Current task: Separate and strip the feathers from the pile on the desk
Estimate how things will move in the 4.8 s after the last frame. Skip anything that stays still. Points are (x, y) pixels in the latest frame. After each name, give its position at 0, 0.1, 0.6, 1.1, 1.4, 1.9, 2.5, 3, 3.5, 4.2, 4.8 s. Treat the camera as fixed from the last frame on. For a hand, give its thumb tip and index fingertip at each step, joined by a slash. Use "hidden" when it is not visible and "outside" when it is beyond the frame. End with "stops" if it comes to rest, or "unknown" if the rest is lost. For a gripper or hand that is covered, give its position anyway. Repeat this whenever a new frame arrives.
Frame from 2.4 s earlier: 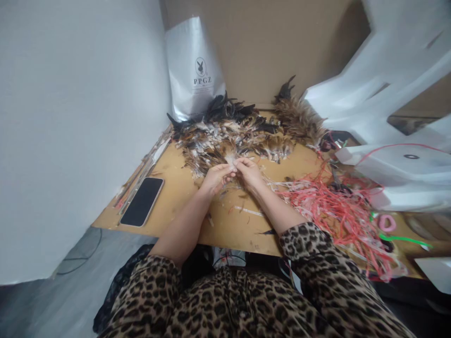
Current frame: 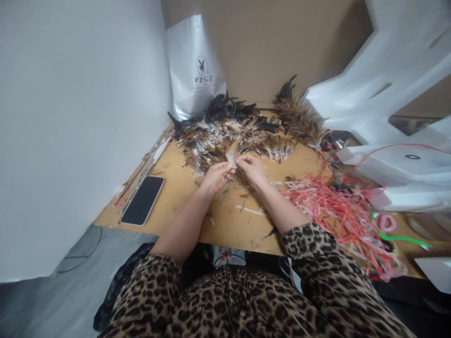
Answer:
small bunch of brown feathers: (231, 155) (231, 155) (232, 156) (218, 153) (218, 153) (224, 151) (231, 154) (231, 155) (229, 153) (233, 154) (218, 151)
left hand: (233, 165)/(234, 164) (233, 165)/(233, 164) (236, 167)/(235, 167) (220, 158)/(219, 158) (221, 159)/(221, 158) (226, 160)/(227, 161) (232, 166)/(232, 166) (232, 167)/(231, 166) (231, 163)/(232, 162) (235, 166)/(235, 166) (221, 158)/(221, 158)
right hand: (236, 160)/(238, 162) (236, 159)/(237, 162) (235, 162)/(237, 165) (234, 168)/(233, 169) (228, 171)/(228, 168) (235, 160)/(237, 162) (243, 154)/(246, 158) (247, 151)/(250, 155) (236, 158)/(238, 161) (234, 160)/(237, 163) (237, 162)/(237, 163)

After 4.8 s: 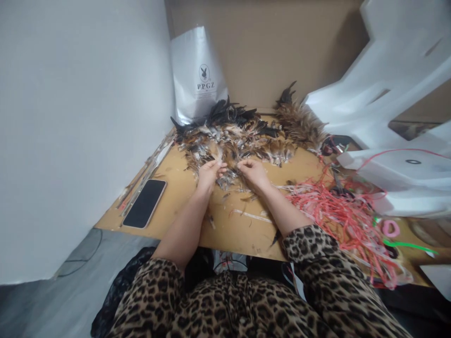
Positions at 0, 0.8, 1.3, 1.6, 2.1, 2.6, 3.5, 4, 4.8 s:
small bunch of brown feathers: (219, 155) (219, 154) (228, 158) (227, 157) (226, 156) (226, 156) (228, 158) (229, 157) (232, 157)
left hand: (223, 162)/(222, 162) (224, 163)/(223, 163) (231, 167)/(230, 167) (231, 168)/(230, 168) (229, 166)/(226, 165) (229, 165)/(226, 163) (232, 168)/(232, 167) (234, 170)/(234, 169) (236, 171)/(236, 173)
right hand: (238, 166)/(238, 167) (240, 160)/(243, 163) (235, 162)/(237, 164) (233, 163)/(235, 165) (229, 166)/(232, 165) (233, 163)/(238, 167) stops

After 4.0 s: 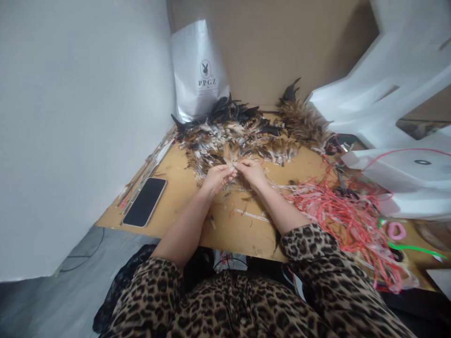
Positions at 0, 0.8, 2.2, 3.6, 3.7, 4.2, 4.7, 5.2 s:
small bunch of brown feathers: (230, 156) (233, 156) (235, 156) (229, 153) (228, 152) (224, 151) (219, 143) (230, 154)
left hand: (235, 169)/(235, 168) (237, 170)/(238, 172) (238, 169)/(238, 172) (230, 163)/(230, 164) (230, 163)/(230, 164) (228, 163)/(227, 165) (224, 159)/(224, 161) (234, 165)/(234, 166)
right hand: (234, 164)/(234, 166) (235, 164)/(235, 166) (236, 164)/(237, 168) (242, 157)/(243, 159) (241, 159)/(242, 160) (239, 162)/(239, 161) (239, 159)/(242, 160) (235, 161)/(238, 163)

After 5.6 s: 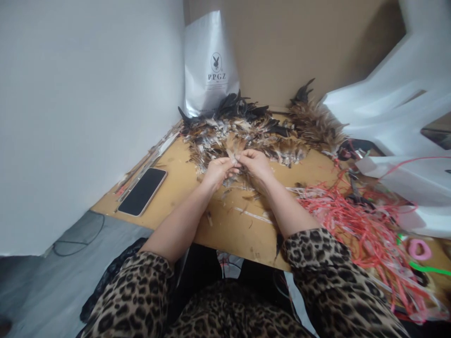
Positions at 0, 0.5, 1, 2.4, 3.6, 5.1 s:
small bunch of brown feathers: (234, 149) (234, 150) (236, 149) (219, 142) (232, 150) (232, 150)
left hand: (238, 161)/(238, 163) (239, 161)/(238, 163) (240, 162)/(240, 164) (226, 153)/(226, 154) (234, 158)/(234, 159) (234, 160)/(235, 161)

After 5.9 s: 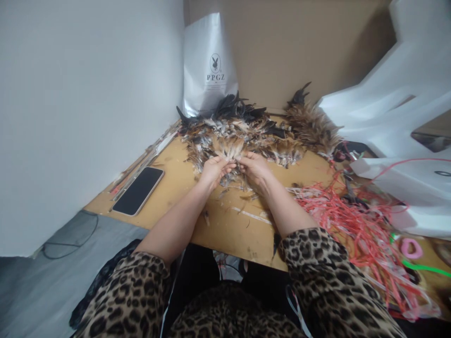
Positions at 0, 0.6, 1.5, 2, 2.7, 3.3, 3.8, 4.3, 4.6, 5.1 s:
left hand: (230, 158)/(231, 160) (234, 160)/(233, 161) (234, 163)/(234, 164) (233, 161)/(234, 163) (238, 164)/(237, 167) (235, 161)/(235, 163) (240, 164)/(239, 167) (238, 163)/(236, 166) stops
right hand: (236, 158)/(239, 160) (235, 159)/(237, 161) (234, 161)/(236, 160) (250, 146)/(250, 148) (246, 148)/(248, 152) (248, 152)/(250, 145) (244, 150)/(245, 151) (254, 140)/(255, 145) (260, 139)/(260, 143) (239, 164)/(244, 168)

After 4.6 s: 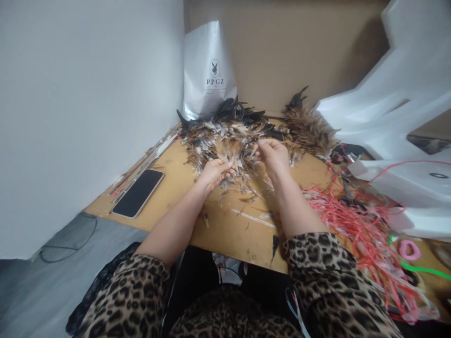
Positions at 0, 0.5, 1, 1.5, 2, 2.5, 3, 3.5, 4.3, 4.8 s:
small bunch of brown feathers: (229, 154) (231, 153) (229, 154) (229, 154) (230, 153) (233, 151) (233, 152) (229, 149) (217, 146) (226, 149)
left hand: (234, 163)/(234, 166) (236, 164)/(234, 168) (233, 164)/(235, 164) (233, 164)/(235, 165) (234, 164)/(236, 165) (237, 166)/(236, 168) (238, 167)/(238, 170) (233, 161)/(232, 165) (223, 154)/(224, 156) (229, 158)/(231, 159)
right hand: (259, 142)/(258, 146) (237, 166)/(243, 170) (238, 158)/(244, 163) (235, 160)/(239, 163) (235, 159)/(240, 162) (235, 162)/(239, 163) (234, 164)/(240, 166) (240, 156)/(239, 156) (236, 170)/(235, 170) (243, 156)/(247, 157)

